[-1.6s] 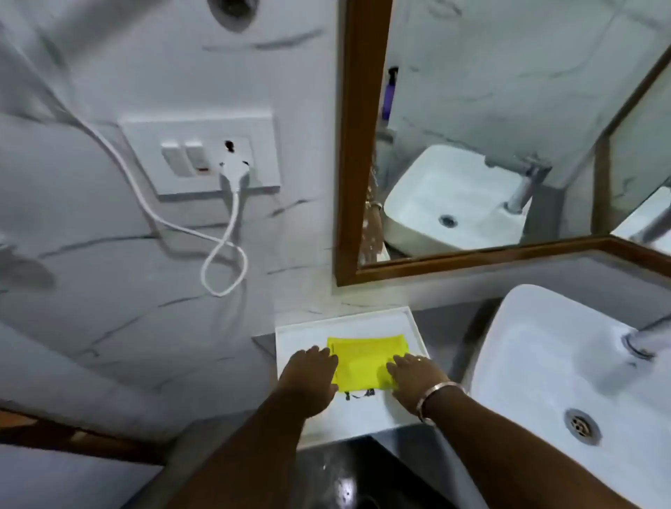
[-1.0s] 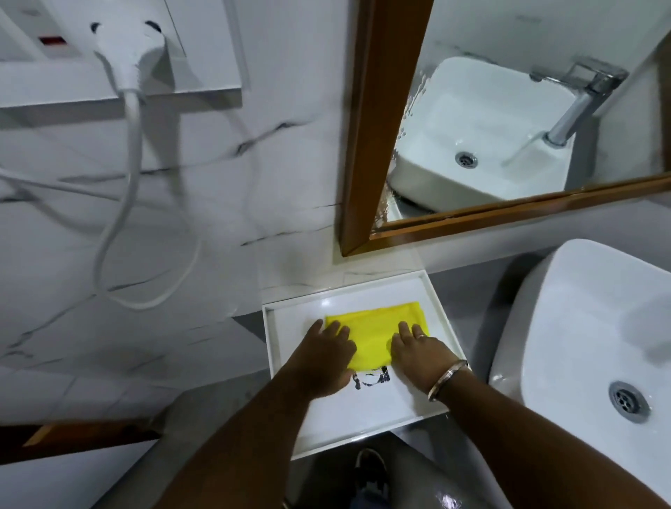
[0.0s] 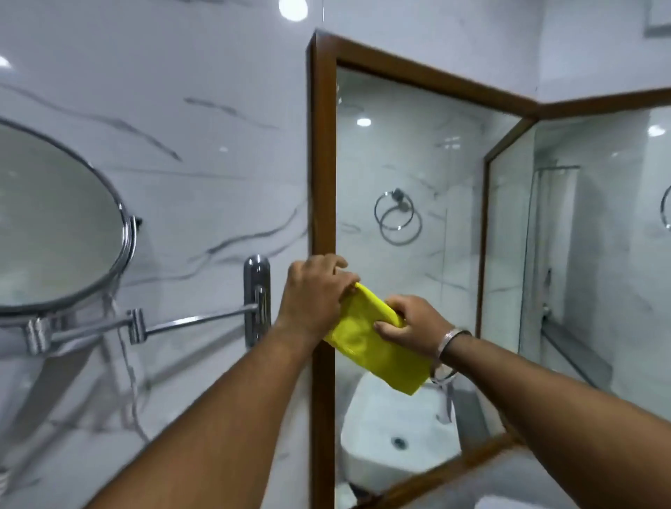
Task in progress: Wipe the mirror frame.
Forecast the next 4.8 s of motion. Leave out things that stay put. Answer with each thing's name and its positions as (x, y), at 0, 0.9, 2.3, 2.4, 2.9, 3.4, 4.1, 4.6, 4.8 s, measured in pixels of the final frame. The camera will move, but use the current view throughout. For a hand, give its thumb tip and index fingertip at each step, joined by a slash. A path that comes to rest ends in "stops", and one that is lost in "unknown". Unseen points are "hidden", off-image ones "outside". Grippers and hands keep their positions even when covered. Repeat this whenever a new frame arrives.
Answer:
yellow cloth: (377, 341) (339, 144) (346, 192) (347, 182) (348, 184) (351, 171) (346, 157) (342, 250) (343, 196)
left hand: (345, 288)/(355, 280) (340, 56)/(341, 43) (293, 135)/(278, 84) (293, 135)/(279, 84) (292, 135)/(278, 84) (292, 135)/(278, 84) (292, 135)/(278, 82) (286, 194)/(274, 146) (285, 194)/(274, 145)
right hand: (375, 326)/(389, 323) (350, 132)/(339, 97) (337, 194)/(336, 156) (339, 176)/(339, 142) (346, 184)/(340, 142) (350, 164)/(347, 121) (339, 155)/(339, 111) (340, 247)/(337, 212) (340, 195)/(341, 154)

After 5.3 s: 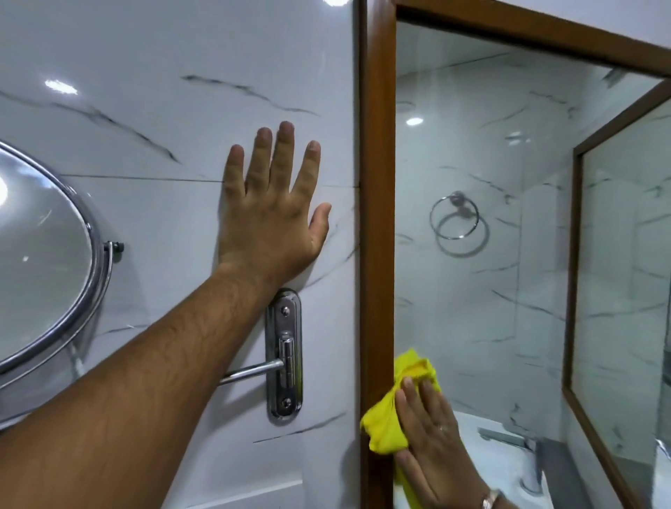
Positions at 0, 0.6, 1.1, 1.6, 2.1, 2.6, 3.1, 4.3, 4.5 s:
yellow cloth: (397, 415) (401, 399) (407, 286) (409, 396) (407, 387) outside (404, 346) outside outside
left hand: (325, 206)/(309, 137) (333, 238)/(311, 165) (367, 476)/(352, 405) (350, 465)/(342, 403) (351, 466)/(347, 406) (351, 468)/(347, 407) (350, 468)/(347, 408) (379, 447)/(348, 374) (380, 450)/(349, 374)
right hand: (391, 440)/(392, 379) (389, 415)/(398, 358) (391, 290)/(400, 241) (394, 415)/(406, 361) (389, 396)/(403, 346) outside (396, 371)/(402, 311) outside outside

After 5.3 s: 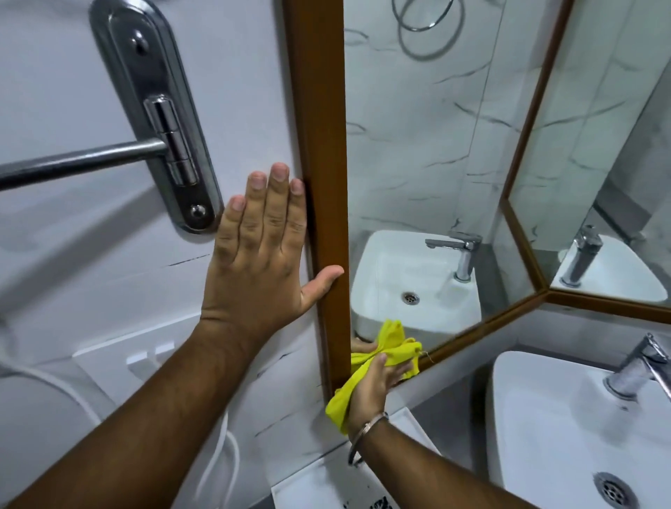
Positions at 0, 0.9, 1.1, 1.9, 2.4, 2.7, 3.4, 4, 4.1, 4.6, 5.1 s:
yellow cloth: (369, 373) (494, 306) (463, 322) (409, 345) (361, 365) (373, 236) outside (370, 258) (368, 300) (384, 363) (512, 295)
left hand: (335, 256)/(290, 173) (338, 260)/(292, 178) (337, 259)/(290, 176) (340, 260)/(292, 176) (333, 251)/(287, 174) (289, 250)/(278, 187) outside (297, 247)/(283, 189) (298, 271)/(287, 216) (308, 277)/(291, 222) (312, 279)/(290, 222)
right hand: (384, 354)/(411, 361) (507, 287)/(507, 291) (477, 307)/(480, 304) unknown

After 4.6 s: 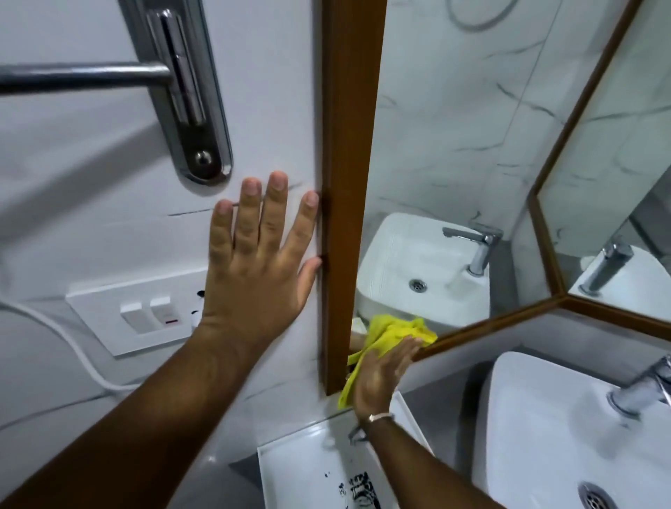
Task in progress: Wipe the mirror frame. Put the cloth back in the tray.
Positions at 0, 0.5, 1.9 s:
yellow cloth: (383, 346) (527, 295) outside
left hand: (316, 248)/(304, 185) (320, 251)/(304, 186) outside/(341, 419)
right hand: (374, 345)/(412, 336) (550, 278)/(542, 284) outside/(354, 494)

